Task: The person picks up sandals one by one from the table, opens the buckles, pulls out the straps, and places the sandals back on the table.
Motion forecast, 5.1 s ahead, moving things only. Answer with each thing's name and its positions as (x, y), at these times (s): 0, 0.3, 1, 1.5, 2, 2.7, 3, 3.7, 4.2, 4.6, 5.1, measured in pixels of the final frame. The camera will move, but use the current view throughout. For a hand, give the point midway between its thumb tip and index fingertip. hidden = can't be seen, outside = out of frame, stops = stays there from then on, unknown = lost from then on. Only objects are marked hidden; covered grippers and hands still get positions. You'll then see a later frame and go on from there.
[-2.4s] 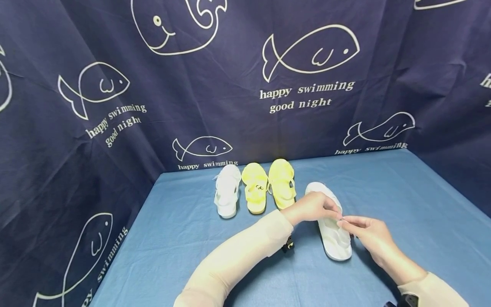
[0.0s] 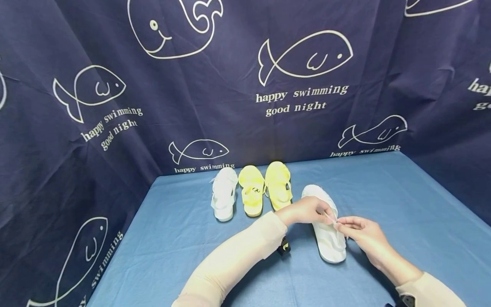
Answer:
left hand: (338, 222) (338, 221) (338, 220) (338, 221) (336, 223) (337, 225) (336, 226) (333, 221) (333, 223) (331, 222) (327, 217)

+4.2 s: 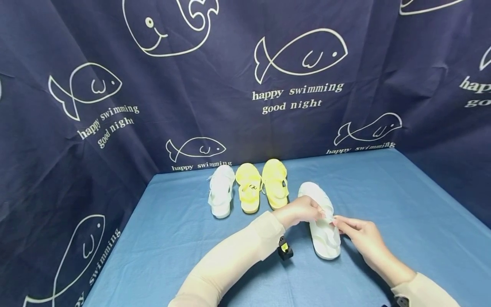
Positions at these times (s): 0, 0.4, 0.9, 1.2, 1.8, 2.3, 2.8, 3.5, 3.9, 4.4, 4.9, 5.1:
white sandal: (321, 221) (322, 222) (322, 221) (321, 220) (321, 220) (321, 220) (321, 220) (321, 221) (321, 221) (321, 220) (319, 215) (317, 211)
left hand: (328, 219) (326, 218) (322, 213) (316, 209) (311, 196) (317, 195) (316, 200) (317, 215) (317, 228) (321, 238) (320, 231) (318, 225)
right hand: (339, 219) (342, 219) (343, 220) (342, 220) (335, 220) (335, 221) (338, 224) (344, 235) (341, 240) (340, 241) (337, 233) (335, 228)

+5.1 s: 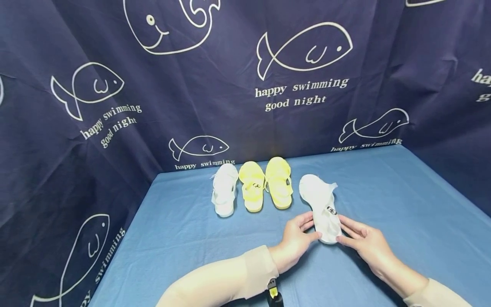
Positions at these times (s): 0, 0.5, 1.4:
white sandal: (322, 209) (318, 197) (312, 183)
left hand: (323, 224) (320, 210) (316, 194)
right hand: (341, 226) (336, 212) (328, 196)

